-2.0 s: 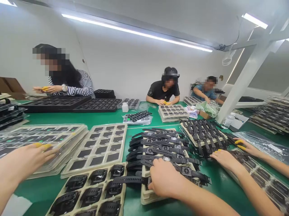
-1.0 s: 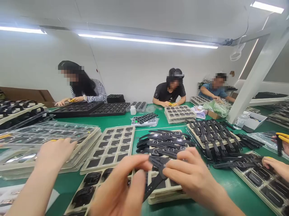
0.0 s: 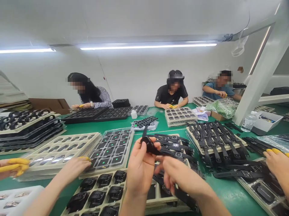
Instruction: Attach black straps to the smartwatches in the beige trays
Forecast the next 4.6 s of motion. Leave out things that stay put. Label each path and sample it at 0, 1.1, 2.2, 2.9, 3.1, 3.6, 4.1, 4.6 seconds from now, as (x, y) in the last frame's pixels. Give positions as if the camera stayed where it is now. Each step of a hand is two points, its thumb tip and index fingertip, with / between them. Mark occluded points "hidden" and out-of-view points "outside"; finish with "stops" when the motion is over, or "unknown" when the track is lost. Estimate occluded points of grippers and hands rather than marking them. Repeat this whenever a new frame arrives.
black smartwatch with strap: (149, 145) (178, 153) (176, 151) (176, 152) (176, 150) (177, 155) (169, 145) (171, 149)
left hand: (147, 140)/(149, 140) (176, 158)/(178, 155) (176, 158)/(178, 150) (176, 156)/(180, 150) (173, 153)/(176, 145) (176, 157)/(180, 147) (159, 142)/(166, 140) (169, 146)/(172, 143)
right hand: (160, 163)/(155, 169) (179, 143)/(174, 148) (177, 146)/(177, 147) (176, 146)/(175, 145) (174, 149)/(175, 139) (178, 147)/(176, 148) unknown

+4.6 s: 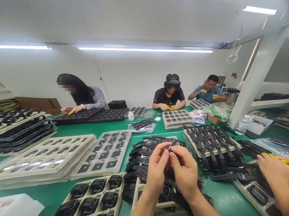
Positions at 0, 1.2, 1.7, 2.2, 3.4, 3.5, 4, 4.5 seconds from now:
black smartwatch with strap: (169, 152) (168, 152) (167, 151) (176, 165) (175, 171) (176, 169) (178, 170) (179, 171)
left hand: (167, 149)/(170, 146) (169, 150)/(170, 146) (169, 152)/(168, 145) (175, 160)/(175, 167) (176, 152)/(186, 161) (177, 151)/(187, 161) (179, 154)/(185, 165) (179, 157)/(188, 163)
right hand: (171, 155)/(168, 152) (169, 156)/(168, 154) (170, 155)/(169, 153) (173, 156)/(168, 155) (178, 145)/(179, 156) (179, 143)/(179, 154) (182, 142)/(182, 153) (183, 141)/(183, 152)

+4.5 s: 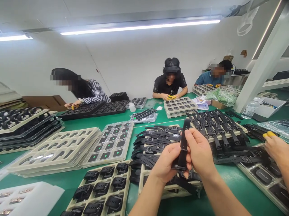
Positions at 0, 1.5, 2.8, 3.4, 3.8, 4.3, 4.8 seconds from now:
black smartwatch with strap: (181, 160) (182, 144) (165, 145) (167, 143) (168, 139) (175, 139) (174, 143)
left hand: (181, 146)/(190, 152) (178, 148)/(181, 143) (160, 137)/(160, 138) (164, 138)/(167, 134) (167, 142)/(169, 133) (178, 145)/(178, 139) (177, 152)/(178, 144)
right hand: (185, 130)/(185, 141) (187, 134)/(176, 136) (170, 151)/(165, 140) (169, 148)/(160, 136) (174, 144)/(168, 137) (177, 140)/(172, 133) (179, 141)/(172, 132)

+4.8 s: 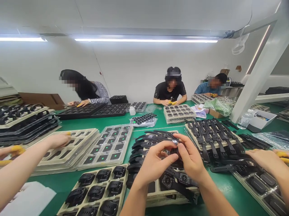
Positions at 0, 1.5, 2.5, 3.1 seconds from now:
left hand: (177, 155)/(178, 148) (180, 150)/(178, 144) (177, 149)/(176, 144) (174, 144)/(170, 141)
right hand: (179, 145)/(173, 136) (180, 144)/(173, 137) (181, 144)/(176, 146) (181, 144)/(178, 144)

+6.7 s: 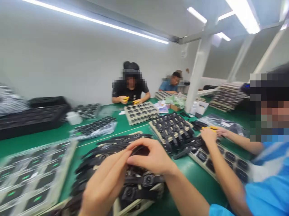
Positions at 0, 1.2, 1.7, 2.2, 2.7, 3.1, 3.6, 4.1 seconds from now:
black smartwatch with strap: (138, 151) outside outside outside outside outside hidden hidden
black smartwatch with strap: (129, 193) hidden (132, 199) (126, 173) (85, 165) (87, 160) (116, 163) (134, 164)
right hand: (120, 162)/(122, 152) outside (142, 200)/(144, 197) (138, 174)/(134, 180) (122, 167)/(129, 142) (119, 172)/(121, 162) (135, 159)/(135, 160) unknown

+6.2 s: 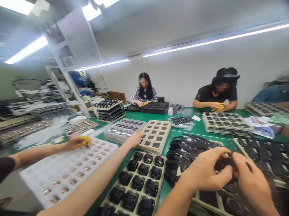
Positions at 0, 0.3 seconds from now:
left hand: (236, 173)/(236, 156) (236, 167)/(240, 154)

